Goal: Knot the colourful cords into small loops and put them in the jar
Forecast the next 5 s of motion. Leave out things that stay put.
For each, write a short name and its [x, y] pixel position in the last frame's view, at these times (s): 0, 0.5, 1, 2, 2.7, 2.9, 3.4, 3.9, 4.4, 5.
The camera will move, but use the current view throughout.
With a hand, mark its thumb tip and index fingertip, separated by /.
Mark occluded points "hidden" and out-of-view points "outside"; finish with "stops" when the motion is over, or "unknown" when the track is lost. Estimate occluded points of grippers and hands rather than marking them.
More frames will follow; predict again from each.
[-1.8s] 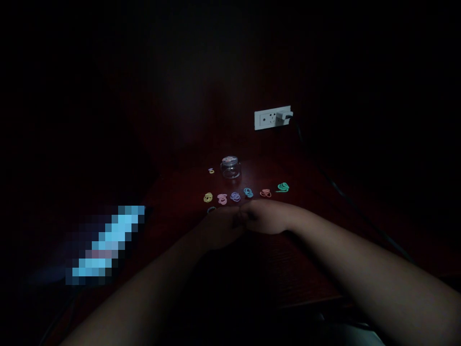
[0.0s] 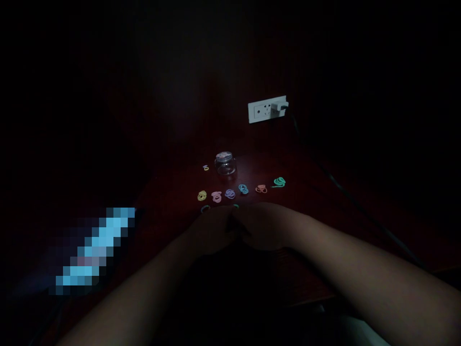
left hand: [238, 229]/[246, 222] [238, 228]/[246, 219] [241, 227]/[245, 222] [239, 221]/[235, 224] [215, 193]/[216, 199] [227, 209]/[229, 208] [228, 210]/[229, 213] [229, 210]/[229, 212] [232, 209]/[232, 209] [232, 206]/[230, 205]

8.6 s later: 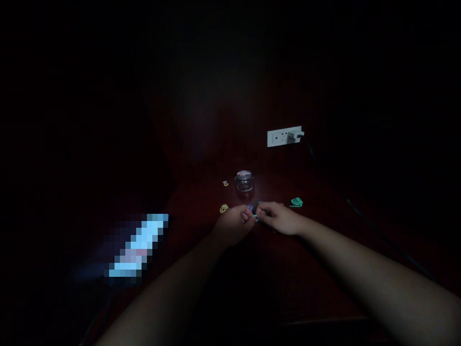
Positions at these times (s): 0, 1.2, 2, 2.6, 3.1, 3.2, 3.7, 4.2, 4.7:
green cord loop: [256, 217] [299, 196] hidden hidden hidden hidden hidden hidden hidden
small yellow cord loop: [225, 185] [225, 185] [225, 185] [224, 183] [210, 207] [209, 216] [225, 239] [243, 233] [258, 212]
left hand: [253, 220]/[252, 222] [246, 211]/[244, 213] [212, 193]/[212, 192] [225, 187]/[224, 188] [209, 202]/[209, 205] [208, 209]/[209, 212] [229, 231]/[227, 234] [242, 231]/[239, 227] [253, 208]/[252, 208]
right hand: [258, 218]/[260, 221] [302, 196]/[300, 198] [288, 198]/[289, 205] [245, 236]/[248, 236] [249, 229]/[250, 230] [251, 230]/[252, 231] [258, 243]/[259, 243] [252, 239]/[254, 240] [253, 221]/[261, 223]

